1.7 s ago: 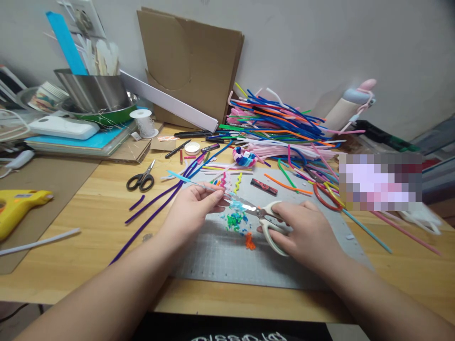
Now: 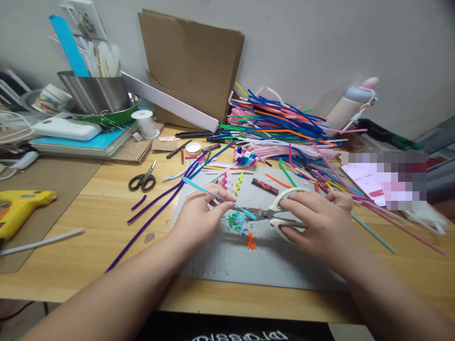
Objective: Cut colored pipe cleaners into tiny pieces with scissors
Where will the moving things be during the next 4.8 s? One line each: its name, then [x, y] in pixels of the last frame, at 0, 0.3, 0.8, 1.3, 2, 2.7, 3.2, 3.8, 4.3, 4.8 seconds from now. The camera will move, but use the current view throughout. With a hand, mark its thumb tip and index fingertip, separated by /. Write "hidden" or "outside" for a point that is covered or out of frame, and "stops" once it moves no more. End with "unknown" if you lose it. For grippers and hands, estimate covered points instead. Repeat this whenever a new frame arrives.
white-handled scissors: [270, 214] [275, 210] [268, 220] [288, 204] [270, 212] [266, 212] stops
light blue pipe cleaner: [219, 198] [218, 197] [220, 198] [214, 192] [207, 187] [206, 189] [211, 192] stops
left hand: [233, 202]/[236, 205] [229, 200]/[232, 205] [235, 204]/[235, 206] [229, 197]/[228, 201] [228, 189]/[224, 194] [234, 193]/[227, 196] stops
right hand: [283, 217]/[280, 208] [289, 212]/[286, 201] [281, 221]/[275, 211] [299, 207]/[295, 196] [279, 218]/[279, 209] [274, 219]/[275, 209] [271, 222]/[274, 216] [271, 225]/[275, 220] [271, 224]/[276, 223] [273, 223]/[280, 226]

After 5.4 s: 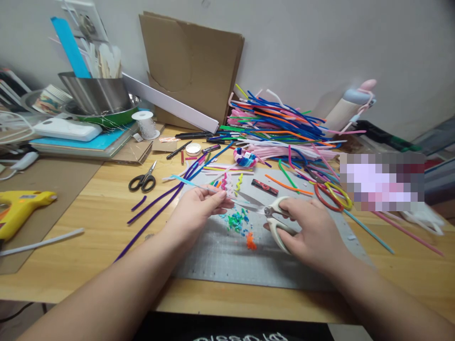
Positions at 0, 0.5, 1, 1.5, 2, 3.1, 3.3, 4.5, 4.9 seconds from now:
light blue pipe cleaner: [208, 190] [207, 190] [210, 193] [210, 193] [211, 194] [214, 195] [214, 195] [217, 190] [216, 196]
left hand: [232, 191]/[226, 197] [231, 196]/[224, 195] [230, 197]/[225, 195] [227, 196]/[226, 194] [227, 196]/[227, 194] [227, 197]/[230, 196] [228, 197]/[230, 196] [237, 200]/[233, 200] [235, 201]/[233, 203]

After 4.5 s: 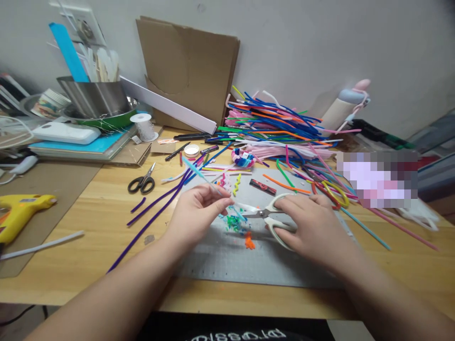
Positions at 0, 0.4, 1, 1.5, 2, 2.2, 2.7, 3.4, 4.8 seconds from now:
white-handled scissors: [266, 214] [266, 216] [276, 208] [276, 210] [276, 214] [278, 213] [278, 213] [277, 215] [302, 219]
light blue pipe cleaner: [215, 190] [214, 196] [209, 191] [215, 198] [216, 196] [216, 197] [216, 197] [216, 196] [235, 207]
left hand: [234, 200]/[231, 200] [233, 201]/[231, 203] [228, 196]/[225, 199] [228, 203]/[229, 207] [228, 202]/[228, 205] [228, 201]/[228, 205] [228, 200]/[228, 203] [227, 201]/[228, 204] [239, 217]/[235, 214]
right hand: [276, 224]/[276, 213] [275, 224]/[275, 214] [285, 218]/[286, 207] [283, 220]/[283, 210] [287, 221]/[286, 212] [288, 221]/[287, 211] [288, 222]/[287, 212] [287, 223]/[286, 214] [315, 225]/[313, 224]

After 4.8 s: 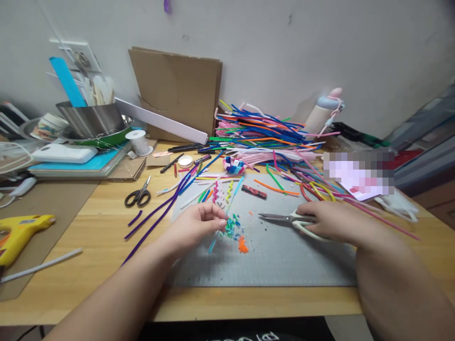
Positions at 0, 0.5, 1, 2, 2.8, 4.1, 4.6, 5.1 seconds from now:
white-handled scissors: [292, 221] [283, 207] [273, 183] [291, 207] hidden [306, 230] stops
light blue pipe cleaner: [225, 214] [227, 213] [232, 228] [209, 197] [219, 205] [239, 251] [219, 195] [216, 194]
red and black lighter: [254, 191] [254, 191] [254, 191] [254, 191] [256, 184] [240, 220] [237, 201] [249, 228]
left hand: [229, 223]/[225, 220] [229, 223]/[225, 222] [234, 235]/[231, 236] [214, 200]/[208, 202] [228, 213]/[220, 216] [215, 211]/[214, 210] [191, 184]/[188, 188] [193, 186]/[190, 189]
right hand: [305, 226]/[303, 225] [280, 217]/[285, 216] [255, 195]/[257, 189] [291, 222]/[294, 217] [249, 190]/[247, 187] [226, 242]/[233, 239] [235, 200]/[237, 207] [232, 236]/[242, 227]

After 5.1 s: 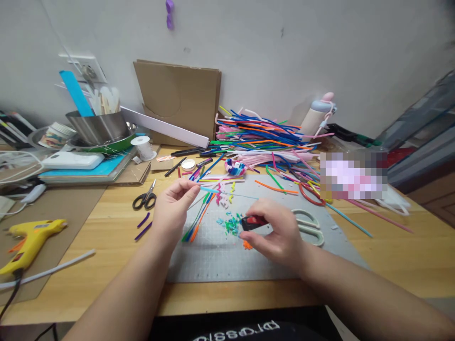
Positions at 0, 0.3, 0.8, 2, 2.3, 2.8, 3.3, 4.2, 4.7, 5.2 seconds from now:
light blue pipe cleaner: [222, 193] [234, 214] [239, 222] [240, 228] [239, 227] [239, 227] [224, 183] [242, 190] [246, 187] [240, 188]
red and black lighter: [254, 222] [252, 205] [248, 216] [250, 217] [250, 218] [250, 215] [314, 177] [293, 177] stops
left hand: [201, 187]/[197, 189] [216, 199]/[211, 202] [215, 200]/[211, 203] [217, 201]/[211, 207] [218, 202]/[211, 207] [218, 202]/[211, 206] [203, 187]/[198, 188] [224, 203]/[219, 201] [225, 207]/[221, 199] [219, 200]/[215, 198]
right hand: [239, 231]/[247, 222] [238, 211]/[246, 207] [238, 219]/[245, 216] [239, 223]/[247, 220] [243, 224]/[248, 220] [238, 218]/[247, 218] [293, 167]/[299, 180] [270, 173]/[267, 175] [271, 172]/[269, 175] [267, 175]/[265, 178]

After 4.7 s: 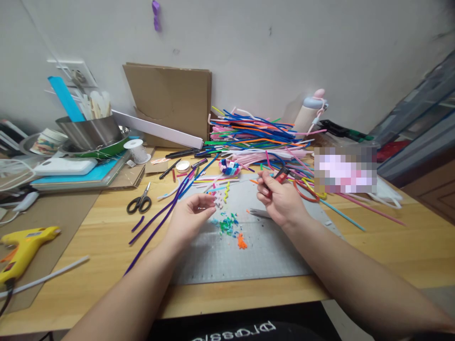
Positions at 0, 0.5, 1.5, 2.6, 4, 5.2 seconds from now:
light blue pipe cleaner: [238, 188] [232, 188] [231, 188] [222, 192] [231, 194] [231, 191]
red and black lighter: [280, 176] [277, 176] [275, 177] [240, 201] [248, 203] [258, 194]
left hand: [219, 208]/[214, 201] [212, 201]/[209, 199] [212, 197]/[209, 197] [209, 198]/[206, 200] [215, 203]/[212, 206] [212, 201]/[208, 204]
right hand: [261, 171]/[261, 175] [258, 175]/[257, 178] [255, 176]/[255, 178] [235, 194]/[237, 207] [243, 196]/[251, 199] [255, 184]/[260, 190]

